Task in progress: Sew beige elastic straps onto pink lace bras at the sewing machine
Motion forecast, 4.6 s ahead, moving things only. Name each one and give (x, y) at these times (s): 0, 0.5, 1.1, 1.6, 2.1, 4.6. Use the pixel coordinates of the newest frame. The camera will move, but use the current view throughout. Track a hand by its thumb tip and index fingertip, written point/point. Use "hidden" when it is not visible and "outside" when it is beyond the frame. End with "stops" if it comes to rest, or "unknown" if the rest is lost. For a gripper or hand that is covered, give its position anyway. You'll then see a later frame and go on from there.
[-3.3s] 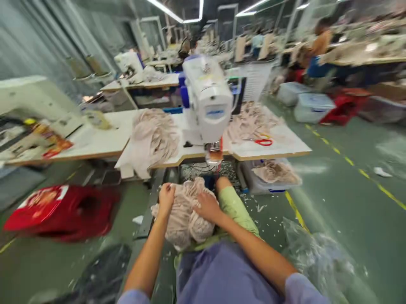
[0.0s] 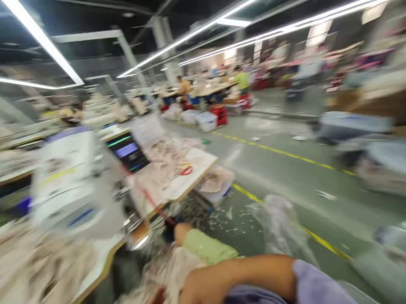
pink lace bra: (181, 272) (194, 261) (204, 253) (209, 263) (194, 252) (178, 256)
beige elastic strap: hidden hidden (169, 177) (189, 214) (182, 216) hidden

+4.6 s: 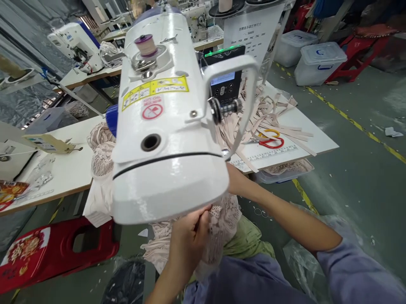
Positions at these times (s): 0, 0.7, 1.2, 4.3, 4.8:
pink lace bra: (219, 226) (215, 220) (217, 218) (222, 220) (235, 235)
beige elastic strap: hidden hidden hidden (248, 170) (287, 195)
left hand: (206, 211)/(213, 206) (194, 211)/(200, 206) (195, 209)/(201, 203) (212, 215)/(211, 235) (219, 233)/(215, 244)
right hand: (207, 177)/(208, 179) (204, 175)/(203, 176) (206, 176)/(209, 176) (225, 176)/(222, 180) unknown

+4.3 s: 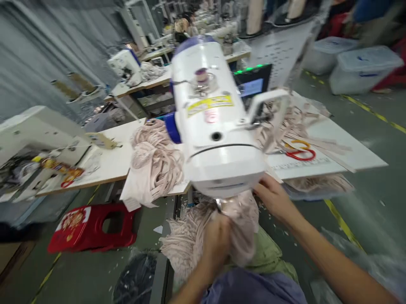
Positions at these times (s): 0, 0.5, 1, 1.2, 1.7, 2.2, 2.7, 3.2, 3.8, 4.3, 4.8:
pink lace bra: (241, 221) (252, 245) (239, 221) (242, 235) (246, 234) (242, 250) (245, 245) (249, 244) (250, 253) (242, 246) (240, 242)
beige elastic strap: (271, 176) (315, 210) (266, 206) (249, 226) (244, 238) (241, 229) (237, 233) (244, 233) (245, 230) (244, 220) (244, 223)
left hand: (232, 215)/(229, 235) (235, 239)/(230, 250) (215, 214)/(219, 212) (232, 231)/(236, 223) (236, 236)/(236, 249) (231, 238)/(238, 237) (231, 240)/(238, 242) (243, 229)/(241, 232) (239, 234)/(243, 235) (230, 230)/(236, 229) (229, 225)/(234, 220)

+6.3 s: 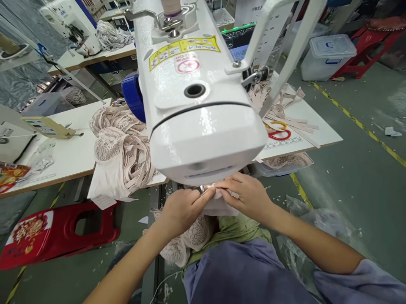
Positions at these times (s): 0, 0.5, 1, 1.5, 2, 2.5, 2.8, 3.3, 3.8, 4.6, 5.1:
pink lace bra: (219, 206) (228, 208) (232, 200) (233, 204) (234, 202) (225, 201) (242, 222) (201, 237) (208, 225) (215, 227) (219, 224)
beige elastic strap: (226, 192) hidden hidden hidden hidden hidden (223, 191) (193, 195) (189, 211) (193, 204) (197, 202)
left hand: (199, 198)/(212, 191) (209, 200)/(214, 190) (208, 196)/(213, 186) (208, 197)/(213, 184) (209, 198)/(211, 186) (199, 197)/(197, 196) (221, 212)/(221, 215) (166, 228)/(168, 239) (179, 220)/(177, 225) (195, 206)/(195, 216) unknown
right hand: (223, 188)/(215, 187) (227, 185)/(218, 180) (221, 177)/(208, 172) (221, 175)/(209, 172) (221, 178)/(210, 170) (225, 178)/(220, 170) (230, 215)/(239, 224) (171, 230)/(172, 237) (187, 216)/(190, 215) (196, 211)/(192, 212) (258, 131)/(260, 129)

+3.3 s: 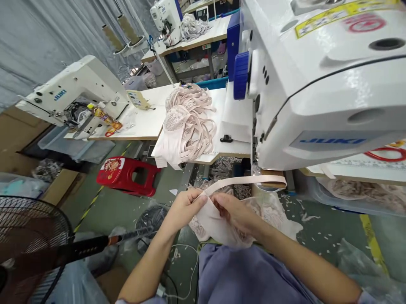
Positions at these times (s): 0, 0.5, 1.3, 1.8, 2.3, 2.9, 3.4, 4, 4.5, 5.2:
pink lace bra: (238, 220) (242, 215) (247, 220) (254, 219) (263, 218) (260, 222) (255, 219) (251, 217) (265, 219) (272, 234)
beige elastic strap: (238, 181) (226, 194) (230, 190) (236, 190) (243, 189) (247, 195) (242, 198) (239, 197) (242, 198) (277, 201)
red and yellow scissors: (384, 153) (384, 153) (384, 153) (382, 139) (366, 180) (275, 224) (283, 233) (274, 220) (317, 196) (399, 149)
left hand: (209, 198)/(206, 208) (217, 198)/(213, 202) (233, 192)/(228, 202) unknown
right hand: (214, 200)/(209, 208) (224, 198)/(225, 199) (232, 198)/(228, 198) (341, 138)/(344, 136) (367, 183)/(358, 175) (276, 230)/(270, 214) (286, 238)/(275, 218) (274, 224)/(261, 211) unknown

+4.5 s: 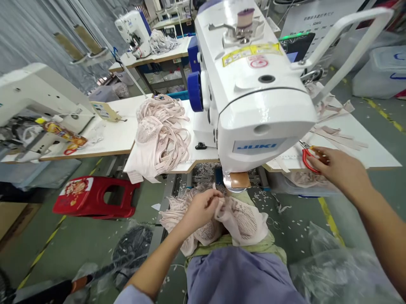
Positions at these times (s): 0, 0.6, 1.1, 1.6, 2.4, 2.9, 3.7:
pink lace bra: (240, 220) (247, 232) (257, 204) (252, 195) (249, 194) (255, 189) (257, 191)
beige elastic strap: (218, 203) (248, 200) hidden hidden hidden hidden hidden
red and yellow scissors: (276, 190) (315, 150) stops
left hand: (215, 196)/(220, 198) (247, 208)/(245, 218) (233, 193)/(235, 187) (232, 189)/(233, 188) (226, 189)/(227, 188) (236, 187)/(237, 186) (241, 189)/(243, 186)

